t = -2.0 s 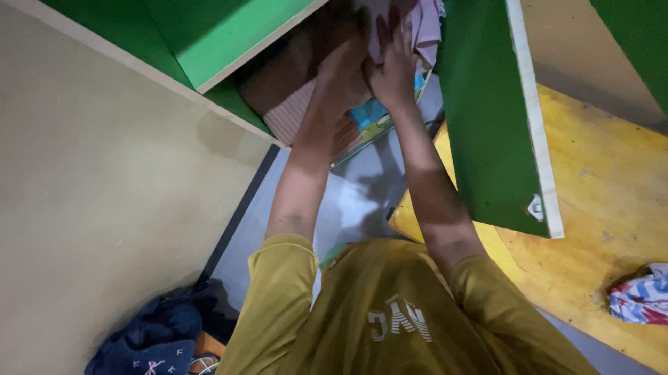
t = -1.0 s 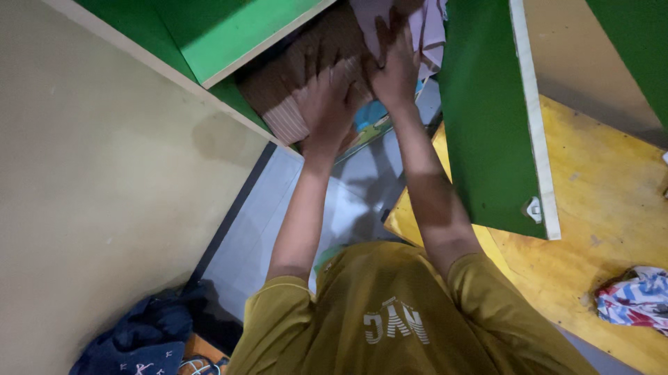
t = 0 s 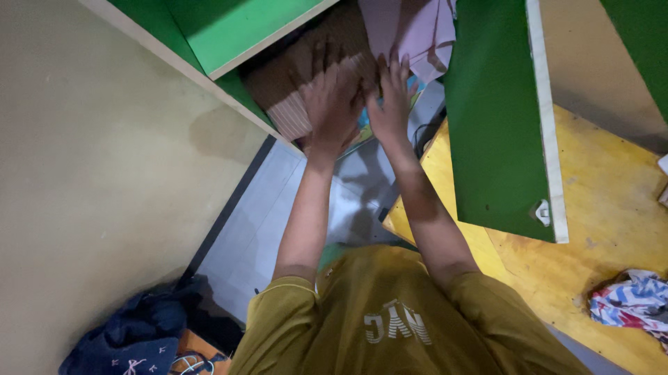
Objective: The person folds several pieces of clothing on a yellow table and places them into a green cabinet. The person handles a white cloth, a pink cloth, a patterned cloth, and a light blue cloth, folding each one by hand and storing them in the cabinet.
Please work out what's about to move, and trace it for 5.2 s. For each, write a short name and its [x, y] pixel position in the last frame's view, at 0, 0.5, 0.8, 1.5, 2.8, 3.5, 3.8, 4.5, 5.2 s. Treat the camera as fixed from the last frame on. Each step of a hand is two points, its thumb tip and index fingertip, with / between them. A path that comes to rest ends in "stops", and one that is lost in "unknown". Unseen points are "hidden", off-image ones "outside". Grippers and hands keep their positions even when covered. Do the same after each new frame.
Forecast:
white, blue and red patterned shorts: [631, 301] [631, 301] [631, 301] [631, 301] [631, 301] [631, 301] [631, 301] outside outside
left hand: [364, 91]/[350, 61] [377, 111]/[372, 80] [412, 180]/[411, 157] [456, 218]/[453, 196] [453, 211]/[453, 190] [595, 291]/[614, 278] [600, 290]/[619, 277] outside outside
right hand: [369, 87]/[380, 58] [379, 140]/[393, 109] [417, 192]/[426, 165] [559, 279]/[588, 265] [560, 276]/[590, 265] [605, 297]/[628, 297] [653, 332]/outside outside outside

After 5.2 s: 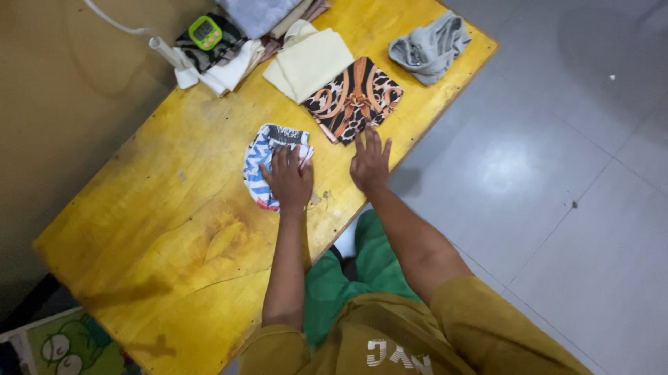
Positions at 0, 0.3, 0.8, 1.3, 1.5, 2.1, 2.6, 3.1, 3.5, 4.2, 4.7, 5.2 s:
orange and black leopard-print cloth: [355, 100] [358, 100] [356, 102] [331, 130] [329, 131] [328, 131] [322, 136] [311, 151] [327, 159] [321, 157] [326, 160] [320, 171]
white, blue and red patterned shorts: [276, 165] [247, 211] stops
left hand: [309, 163]/[298, 147] [356, 124]/[344, 103] [369, 121]/[363, 96] [344, 155]/[337, 133] [351, 163]/[334, 134] [352, 160]/[334, 132] [336, 169]/[332, 144] [316, 176]/[311, 157] [346, 183]/[336, 158] [325, 183]/[326, 157] [310, 157]/[303, 159] [318, 172]/[304, 162]

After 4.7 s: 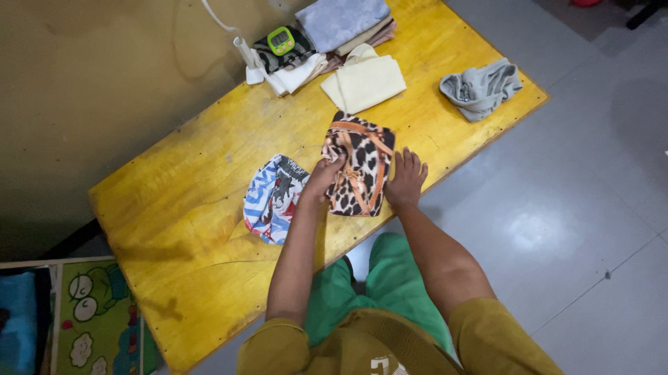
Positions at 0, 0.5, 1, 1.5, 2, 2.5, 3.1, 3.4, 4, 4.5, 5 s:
orange and black leopard-print cloth: [358, 166] [350, 174] [354, 176] [351, 174] [352, 172] [350, 172] [350, 174] [348, 177] [339, 189] [309, 234] [240, 316]
left hand: [345, 159]/[337, 161] [349, 174]/[337, 163] [342, 176]/[327, 162] [336, 178]/[325, 156] [337, 174]/[320, 157] [338, 177]/[320, 159] [341, 179]/[334, 158] [335, 182]/[329, 163] [326, 200]/[320, 181] [290, 247]/[275, 232] [228, 323]/[222, 307]
right hand: [384, 174]/[397, 154] [375, 172]/[392, 148] [363, 183]/[378, 153] [356, 187]/[362, 160] [358, 185]/[369, 156] [357, 185]/[369, 156] [356, 187]/[359, 160] [355, 188]/[364, 155] [351, 199]/[358, 165] [314, 220]/[326, 189] [236, 302]/[226, 267]

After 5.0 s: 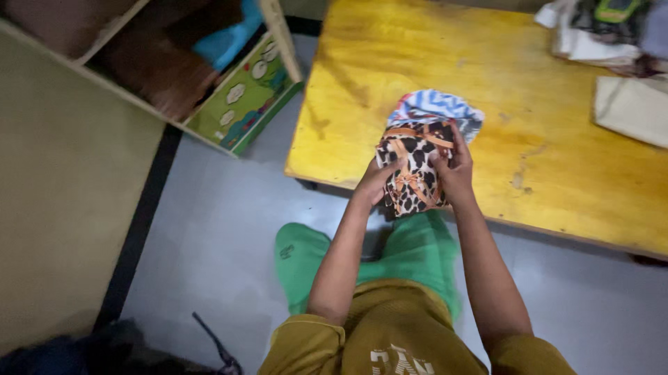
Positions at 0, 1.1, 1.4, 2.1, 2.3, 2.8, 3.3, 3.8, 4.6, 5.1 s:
orange and black leopard-print cloth: [414, 167] [273, 168] [266, 160] [221, 122] [225, 119] [189, 120] [200, 109] [210, 111] [202, 117] [154, 91]
left hand: [403, 161]/[400, 149] [265, 169]/[255, 157] [257, 159]/[249, 152] [213, 126]/[203, 120] [217, 124]/[208, 115] [182, 126]/[173, 116] [190, 120]/[183, 108] [201, 125]/[188, 114] [176, 114]/[152, 83] [109, 98]/[96, 86]
right hand: [433, 154]/[453, 124] [310, 144]/[316, 125] [309, 143]/[316, 124] [228, 107]/[230, 101] [231, 105]/[232, 95] [192, 87]/[196, 40] [212, 91]/[209, 79] [215, 93]/[211, 67] [187, 116]/[167, 101] [170, 57]/[156, 33]

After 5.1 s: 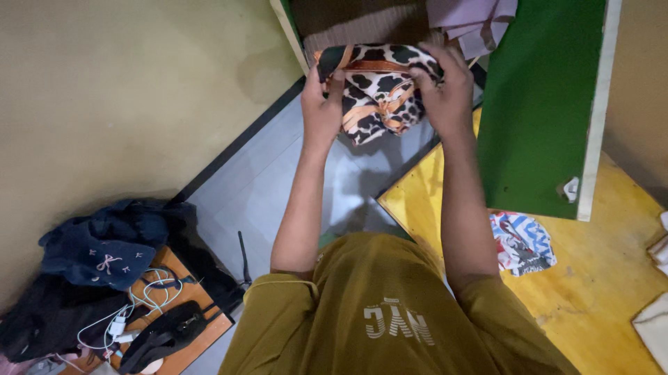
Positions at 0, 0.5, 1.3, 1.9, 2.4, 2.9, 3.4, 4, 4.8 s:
orange and black leopard-print cloth: [378, 90] [372, 33] [375, 35] [369, 30] [371, 27] [377, 29] [384, 28] [398, 4] hidden
left hand: [340, 72]/[338, 56] [348, 18]/[340, 18] [373, 35]/[364, 23] [375, 38]/[340, 5] [373, 39]/[338, 7] [371, 37]/[341, 16] [358, 26]/[342, 21] outside outside
right hand: [414, 73]/[421, 49] [388, 4]/outside [387, 19]/[386, 8] [389, 18]/outside [388, 22]/outside [396, 25]/outside [397, 10]/outside [402, 42]/[427, 9] [390, 38]/outside

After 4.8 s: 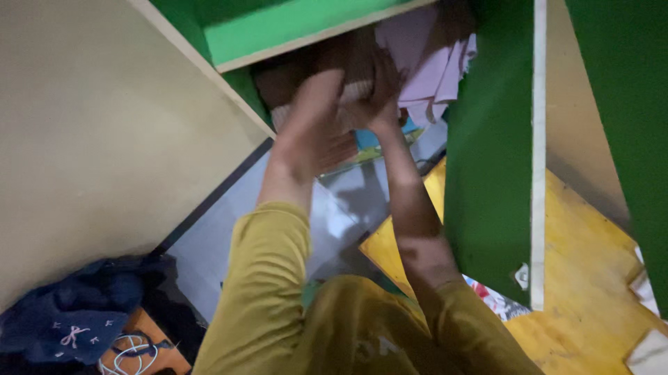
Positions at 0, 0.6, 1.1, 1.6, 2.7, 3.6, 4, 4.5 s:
white, blue and red patterned shorts: [496, 301] [496, 301] [496, 301] [496, 301] [496, 301] outside outside outside
left hand: [352, 46]/[342, 40] [332, 108]/[324, 92] [334, 108]/[324, 87] [391, 222]/[394, 215] [512, 274]/[506, 245] [565, 318]/[590, 295] [562, 316]/[584, 308] [574, 331]/[599, 328]
right hand: [341, 98]/[376, 53] [338, 93]/[376, 51] [354, 121]/[366, 91] [414, 249]/[421, 226] [563, 348]/[608, 343] [572, 349]/[620, 345] [572, 351]/[621, 347] [572, 361]/[629, 352]

